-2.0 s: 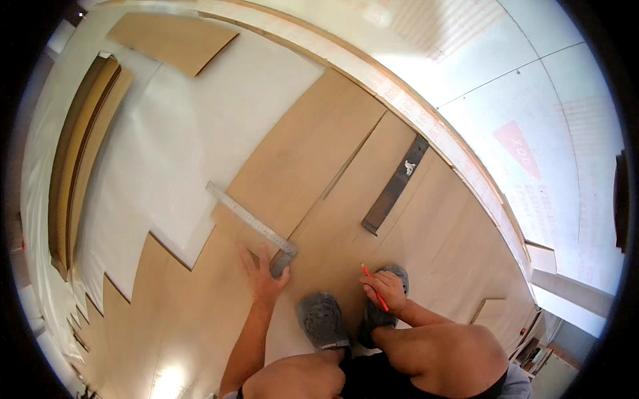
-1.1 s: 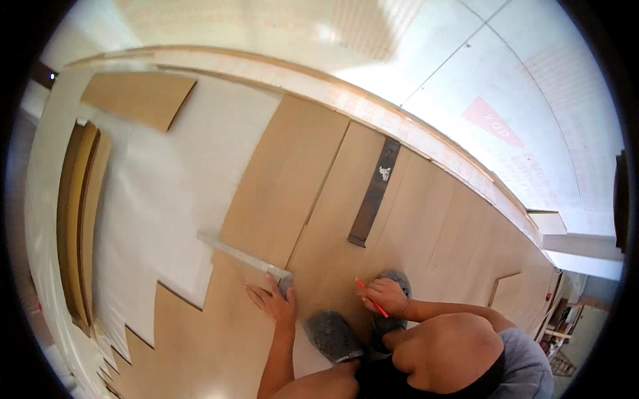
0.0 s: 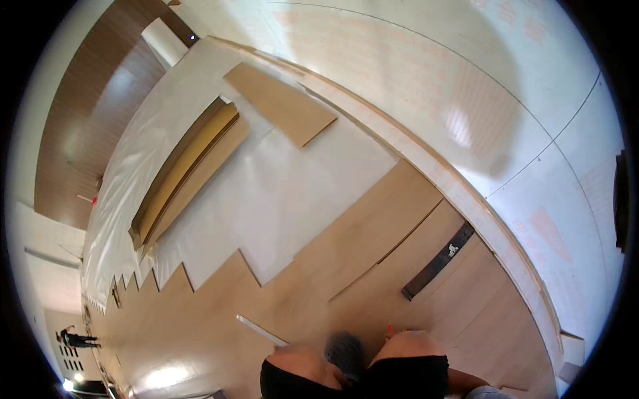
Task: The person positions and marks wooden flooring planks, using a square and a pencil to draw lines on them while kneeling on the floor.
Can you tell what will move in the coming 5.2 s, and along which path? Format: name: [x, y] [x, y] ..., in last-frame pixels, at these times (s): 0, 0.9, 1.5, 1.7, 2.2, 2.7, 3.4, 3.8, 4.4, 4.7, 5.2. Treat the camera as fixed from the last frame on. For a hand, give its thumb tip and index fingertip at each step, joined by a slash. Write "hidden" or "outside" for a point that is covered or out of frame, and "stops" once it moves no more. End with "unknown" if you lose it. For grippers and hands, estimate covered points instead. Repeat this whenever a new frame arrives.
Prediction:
metal try square: [270, 337] hidden hidden hidden hidden [214, 337] stops
red pencil: [390, 330] [343, 189] [342, 145] [305, 123] [219, 185] [248, 249] [236, 216] [232, 236] [287, 227] [293, 213] [292, 209]
wooden flooring plank: [278, 102] [278, 102] [283, 96] [266, 89] [220, 126] [249, 156] [227, 222] [231, 228] [274, 222] [277, 217] [274, 217]
left hand: [292, 356]/[279, 348] [245, 296]/[239, 289] [266, 260]/[261, 248] [265, 261]/[260, 249] [265, 253]/[263, 242] [224, 193]/[233, 196] [189, 275]/[195, 286] [183, 300]/[186, 311] [189, 255]/[190, 263] [195, 245]/[195, 254] [197, 239]/[196, 248]
right hand: [390, 334]/[388, 328] [334, 191]/[335, 195] [333, 134]/[332, 136] [297, 109]/[299, 114] [211, 177]/[213, 184] [237, 240]/[240, 248] [227, 209]/[230, 215] [219, 228]/[226, 231] [281, 215]/[282, 224] [286, 206]/[285, 217] [289, 205]/[292, 220]

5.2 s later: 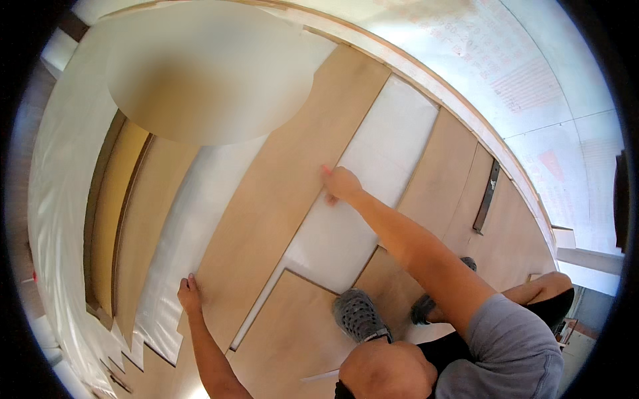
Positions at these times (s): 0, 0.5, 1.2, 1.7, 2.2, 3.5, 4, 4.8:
red pencil: [326, 176] [338, 170] [331, 159] [330, 165] [334, 169] [333, 173] [403, 83] [380, 148]
wooden flooring plank: [275, 195] [262, 218] [269, 198] [267, 202] [282, 182] [276, 196] [282, 225] [318, 279]
left hand: [190, 274]/[192, 285] [204, 334]/[198, 330] [226, 346]/[215, 348] [226, 350]/[215, 352] [224, 284]/[210, 282] [248, 182]/[238, 195] [207, 287]/[204, 298] [229, 331]/[227, 338]
right hand: [321, 172]/[331, 190] [325, 165]/[333, 182] [323, 162]/[332, 174] [322, 168]/[329, 183] [325, 169]/[332, 186] [324, 173]/[332, 190] [390, 91]/[389, 88] [371, 172]/[357, 156]

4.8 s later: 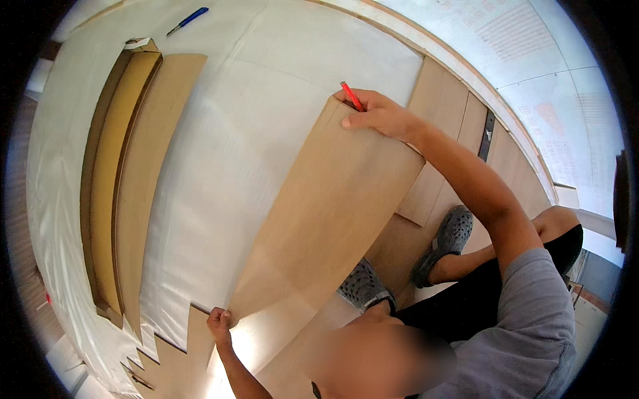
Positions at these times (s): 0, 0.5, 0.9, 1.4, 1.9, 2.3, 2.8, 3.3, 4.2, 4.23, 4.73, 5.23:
red pencil: [351, 97] [349, 111] [339, 141] [347, 143] [351, 145] [357, 162] [328, 230] [328, 243] [346, 212] [352, 205] [317, 272] [354, 194]
wooden flooring plank: [305, 244] [305, 257] [305, 273] [315, 275] [278, 326] [280, 322] [294, 307] [297, 305] [282, 327] [283, 327] [270, 361] [274, 390]
left hand: [227, 310]/[227, 318] [233, 315]/[233, 321] [287, 259]/[272, 266] [302, 252]/[286, 263] [305, 237]/[296, 248] [292, 252]/[285, 254] [283, 278]/[274, 282] [291, 280]/[276, 284] [288, 276]/[274, 278] [289, 273]/[275, 275] [264, 314]/[258, 317] [259, 352]/[267, 356]
right hand: [344, 122]/[329, 108] [338, 127]/[340, 131] [328, 150]/[340, 160] [334, 153]/[348, 161] [339, 157]/[342, 159] [335, 176]/[335, 178] [318, 231]/[315, 226] [316, 240]/[312, 235] [328, 216]/[323, 200] [330, 207]/[325, 194] [307, 286]/[296, 275] [338, 196]/[332, 194]

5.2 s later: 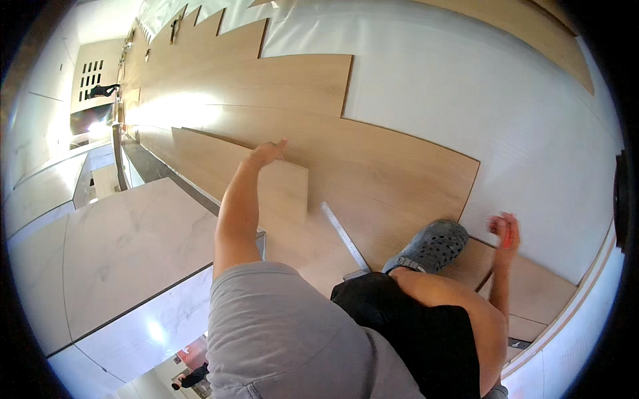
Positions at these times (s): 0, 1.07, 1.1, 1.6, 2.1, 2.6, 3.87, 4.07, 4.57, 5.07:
red pencil: [507, 234] [535, 45] [527, 31] outside [499, 8] hidden [516, 71] [541, 139] [525, 152] [538, 167]
wooden flooring plank: [230, 170] [208, 154] stops
wooden flooring plank with yellow underside: outside outside outside outside outside outside [431, 38] [483, 104] [391, 21] [490, 71]
left hand: [287, 144]/[279, 153] [424, 73]/[420, 55] [423, 72]/[419, 55] [431, 77]/[428, 58] [426, 84]/[425, 66] [427, 83]/[425, 66] [384, 62]/[399, 57] [384, 58]/[408, 50] outside [410, 19]/[395, 25]
right hand: [506, 219]/[503, 212] [528, 49]/[531, 48] [521, 34]/[525, 33] outside [499, 10]/outside outside [495, 55]/[509, 75] [528, 127]/[538, 146] [521, 129]/[512, 136] [541, 151]/[524, 138]

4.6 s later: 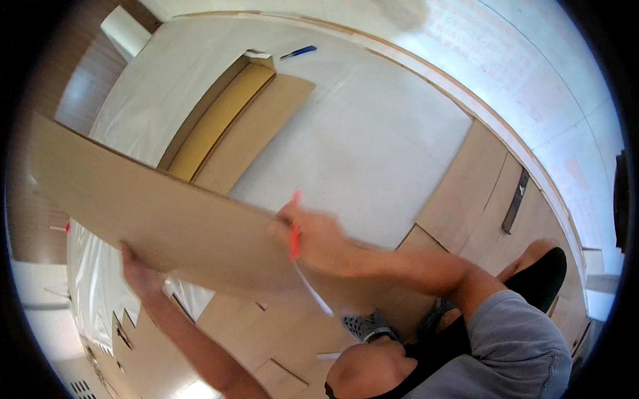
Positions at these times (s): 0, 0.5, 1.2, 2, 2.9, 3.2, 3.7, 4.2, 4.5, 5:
red pencil: [295, 225] [328, 196] [369, 178] [379, 153] [328, 231] [286, 293] [272, 299] stops
wooden flooring plank with yellow underside: [215, 239] [271, 193] [312, 198] [330, 175] [309, 208] stops
left hand: [122, 246]/[131, 231] [213, 239]/[213, 249] [247, 241]/[238, 252] [261, 215]/[253, 224] [258, 315]/[246, 310] stops
right hand: [271, 233]/[286, 228] [313, 195]/[306, 202] [362, 167]/[360, 177] [374, 152]/[379, 171] [315, 224]/[320, 235] [278, 295]/[284, 296] [265, 302]/[267, 299] stops

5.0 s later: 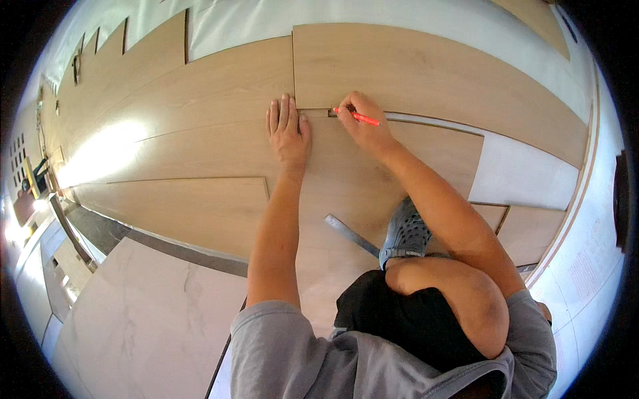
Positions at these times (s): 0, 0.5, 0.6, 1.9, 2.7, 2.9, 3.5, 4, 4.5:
metal try square: [359, 239] [359, 239] [359, 239] [311, 181] [329, 86] [324, 76] [318, 67] [329, 67] [325, 66]
red pencil: [356, 117] [422, 148] [428, 166] [421, 175] [431, 178] [431, 177] [432, 179] [431, 178] [420, 159]
left hand: [302, 117]/[292, 100] [303, 112]/[291, 92] [302, 127]/[284, 110] [312, 197]/[295, 190] [330, 68]/[312, 63] [323, 59]/[319, 62] [323, 125]/[309, 75] [342, 122]/[321, 72] [343, 121]/[320, 72]
right hand: [342, 110]/[346, 109] [403, 129]/[397, 127] [421, 154]/[415, 151] [410, 169]/[411, 166] [423, 168]/[425, 164] [423, 169]/[425, 164] [424, 170]/[425, 165] [423, 170]/[423, 165] [409, 158]/[407, 140]

